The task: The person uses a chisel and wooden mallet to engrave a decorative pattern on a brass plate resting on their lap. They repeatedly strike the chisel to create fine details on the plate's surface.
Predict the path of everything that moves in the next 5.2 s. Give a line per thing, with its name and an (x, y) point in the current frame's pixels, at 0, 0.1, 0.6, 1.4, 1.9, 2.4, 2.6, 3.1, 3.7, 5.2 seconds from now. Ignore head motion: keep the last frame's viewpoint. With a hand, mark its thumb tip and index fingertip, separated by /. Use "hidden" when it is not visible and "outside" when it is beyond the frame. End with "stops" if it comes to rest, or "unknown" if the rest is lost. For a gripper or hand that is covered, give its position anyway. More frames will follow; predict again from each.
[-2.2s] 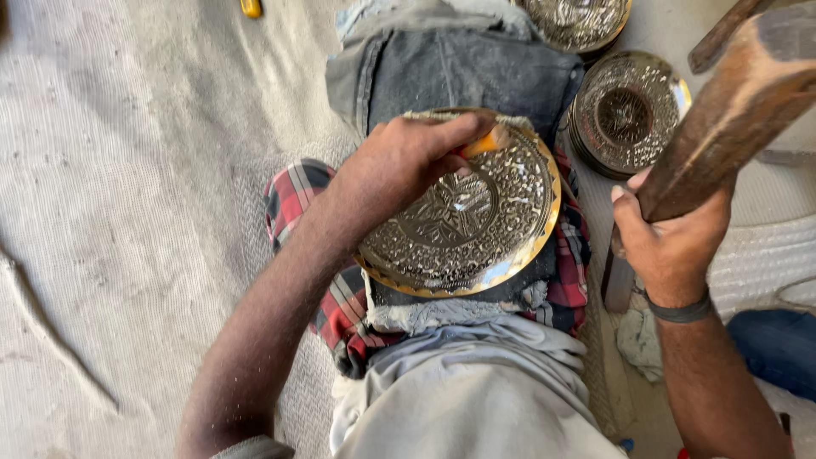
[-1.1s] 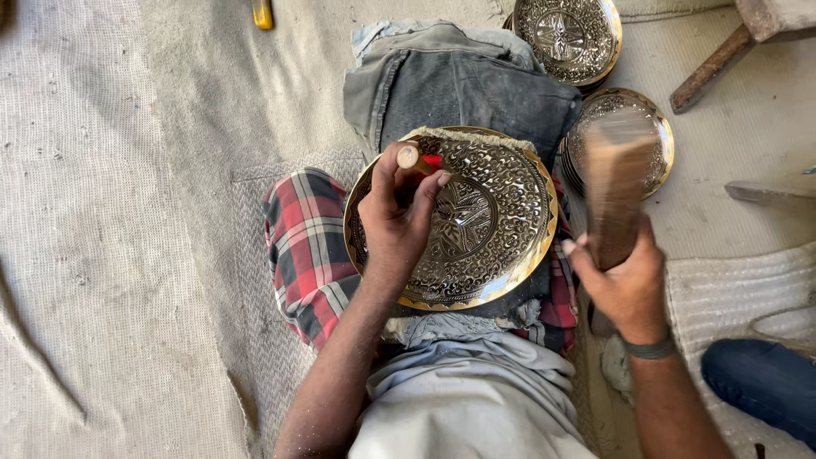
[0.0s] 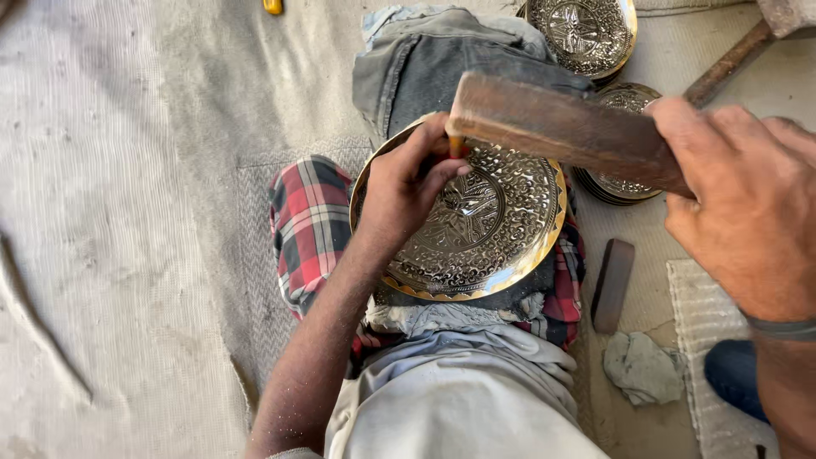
orange-handled chisel with red band: (456, 145) (455, 143) (509, 165) (472, 146) (486, 154) (491, 152) (490, 156) (489, 160) (494, 160) (333, 67)
wooden block mallet: (593, 134) (652, 110) (611, 215) (623, 153) (688, 155) (688, 156) (637, 154) (620, 178) (621, 172) (525, 212)
left hand: (462, 165)/(458, 118) (464, 166)/(457, 117) (497, 178)/(530, 143) (472, 172)/(472, 119) (485, 182)/(492, 124) (488, 183)/(494, 125) (488, 188)/(495, 133) (488, 186)/(498, 131) (492, 191)/(500, 133) (356, 77)/(308, 43)
right hand: (653, 178)/(653, 100) (649, 190)/(663, 110) (597, 252)/(635, 213) (633, 211)/(659, 168) (635, 218)/(669, 153) (645, 210)/(672, 192) (645, 206)/(680, 163) (644, 208)/(677, 154) (633, 213)/(671, 180) (518, 254)/(548, 232)

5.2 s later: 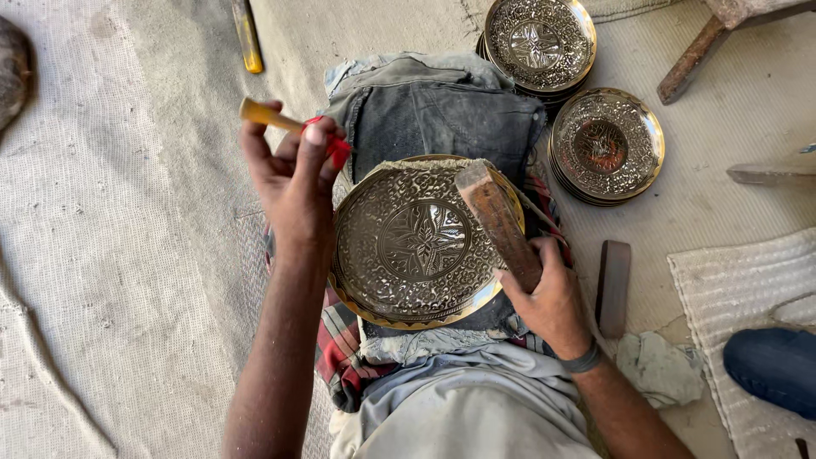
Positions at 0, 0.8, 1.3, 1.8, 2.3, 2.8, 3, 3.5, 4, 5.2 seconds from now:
orange-handled chisel with red band: (293, 126) (426, 208) (423, 200) (423, 204) (425, 203) (426, 203) (427, 207) (428, 211) (428, 205) (355, 203)
wooden block mallet: (500, 229) (543, 210) (563, 124) (535, 147) (614, 137) (663, 126) (549, 162) (552, 167) (586, 147) (580, 177)
left hand: (312, 133)/(271, 109) (435, 223)/(419, 189) (436, 219)/(417, 188) (434, 222)/(415, 183) (435, 222)/(418, 187) (437, 225)/(420, 188) (438, 221)/(422, 181) (439, 225)/(425, 184) (437, 226)/(426, 184) (382, 203)/(365, 191)
right hand: (498, 271)/(524, 247) (561, 247)/(581, 199) (589, 199)/(578, 114) (595, 208)/(575, 150) (593, 210)/(580, 155) (593, 203)/(604, 189) (597, 206)/(597, 146) (590, 217)/(588, 155) (600, 233)/(591, 156) (567, 247)/(597, 185)

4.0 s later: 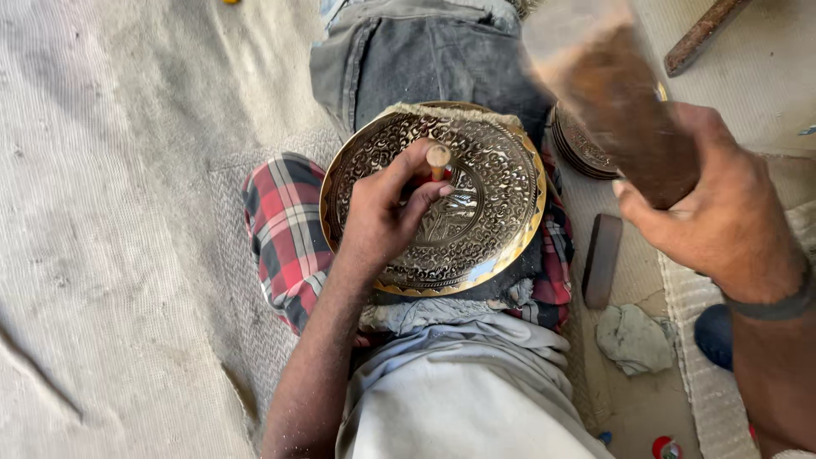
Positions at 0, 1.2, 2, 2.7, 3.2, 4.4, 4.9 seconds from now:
orange-handled chisel with red band: (437, 167) (359, 161) (430, 165) hidden hidden (435, 161) (432, 169)
wooden block mallet: (625, 108) (604, 143) (599, 207) (563, 152) (548, 146) (579, 112) (568, 149)
left hand: (445, 191)/(437, 143) (389, 163)/(372, 148) (448, 186)/(429, 156) (437, 180)/(423, 167) (435, 183)/(421, 164) (450, 179)/(431, 146) (451, 179)/(434, 157)
right hand: (626, 206)/(632, 119) (582, 219)/(623, 153) (536, 256)/(568, 232) (607, 164)/(589, 90) (651, 195)/(618, 125) (640, 169)/(653, 83) (651, 186)/(629, 113)

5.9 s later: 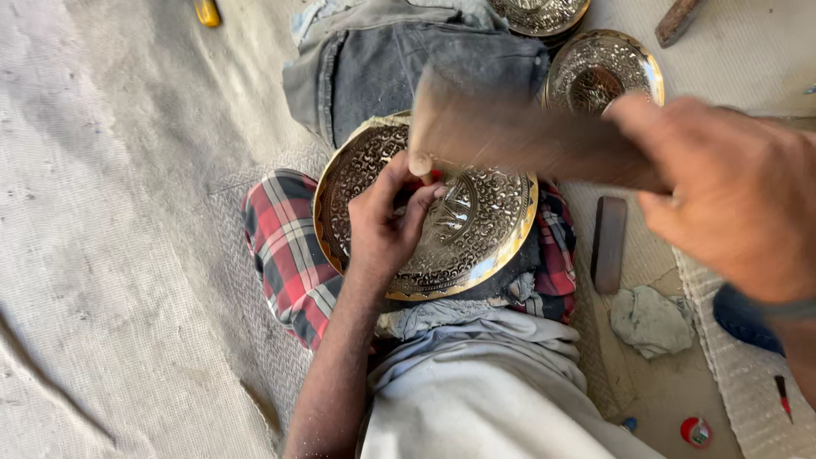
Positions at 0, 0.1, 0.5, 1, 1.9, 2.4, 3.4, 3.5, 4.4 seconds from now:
orange-handled chisel with red band: (426, 172) (426, 186) (426, 179) (434, 182) (451, 188) (454, 186) (451, 184) (451, 185) (455, 179)
wooden block mallet: (555, 143) (563, 157) (560, 164) (565, 182) (675, 200) (592, 175) (568, 197) (568, 194) (598, 167)
left hand: (437, 192)/(419, 156) (436, 193)/(420, 155) (438, 195)/(422, 156) (434, 196)/(423, 156) (454, 216)/(457, 168) (455, 213)/(461, 165) (449, 211)/(459, 161) (449, 214)/(460, 164) (455, 208)/(459, 159)
right hand: (634, 188)/(612, 110) (625, 194)/(609, 113) (626, 206)/(612, 128) (625, 218)/(607, 148) (582, 233)/(615, 197) (596, 227)/(622, 185) (599, 243)/(615, 187) (593, 248)/(614, 191) (598, 226)/(614, 163)

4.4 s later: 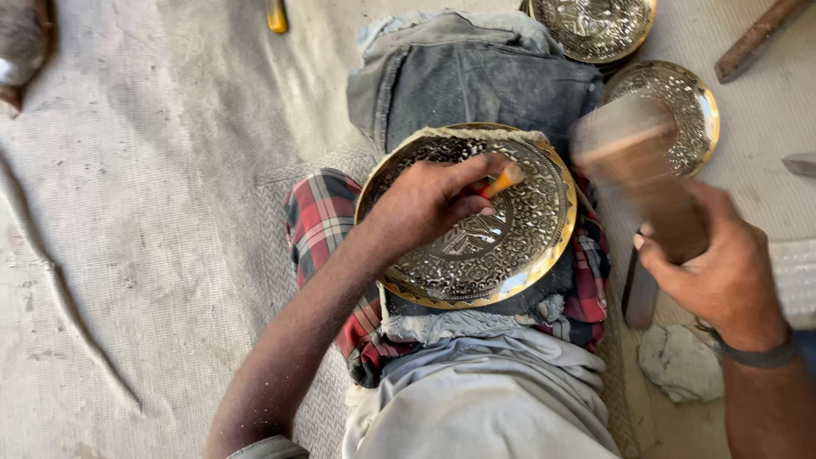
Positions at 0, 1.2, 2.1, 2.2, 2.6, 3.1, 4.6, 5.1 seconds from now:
orange-handled chisel with red band: (497, 184) (497, 177) (489, 183) (493, 182) (491, 183) (491, 181) (451, 161) hidden
wooden block mallet: (650, 185) (660, 179) (713, 167) (597, 202) (593, 197) (626, 196) (587, 139) (578, 148)
left hand: (494, 213)/(504, 164) (492, 207)/(508, 157) (489, 206)/(501, 156) (489, 207)/(499, 159) (486, 208)/(500, 158) (489, 201)/(504, 153) (466, 176)/(437, 143) (462, 176)/(439, 147)
right hand: (643, 246)/(668, 182) (631, 245)/(658, 215) (650, 240)/(683, 185) (637, 253)/(652, 211) (631, 250)/(652, 194) (630, 254)/(659, 199) (635, 197)/(658, 120) (664, 174)/(617, 95)

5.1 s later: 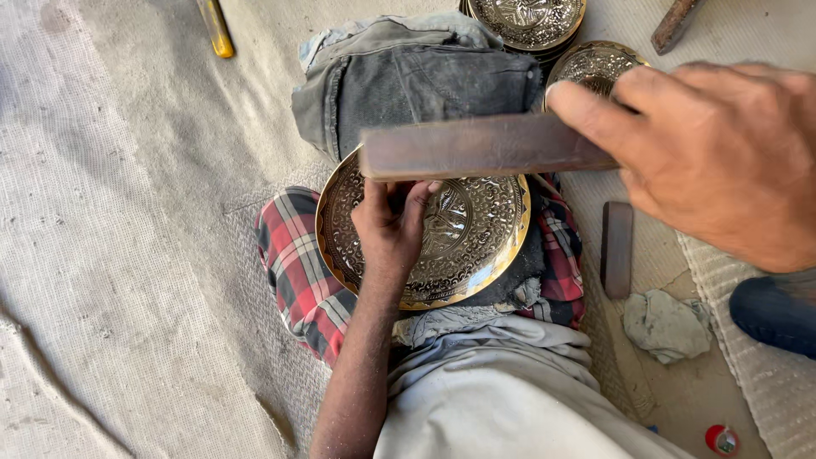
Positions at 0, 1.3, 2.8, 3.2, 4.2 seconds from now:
orange-handled chisel with red band: hidden (421, 166) (431, 183) (431, 182) (434, 172)
wooden block mallet: (523, 144) (483, 131) (531, 154) (534, 158) (542, 104)
left hand: (424, 182)/(398, 157) (431, 186)/(417, 167) (442, 192)/(425, 174) (444, 195)/(427, 176) (443, 196)/(430, 152)
right hand: (604, 159)/(548, 92) (551, 181)/(530, 93) (573, 183)/(545, 110) (570, 185)/(558, 107) (559, 183)/(565, 111)

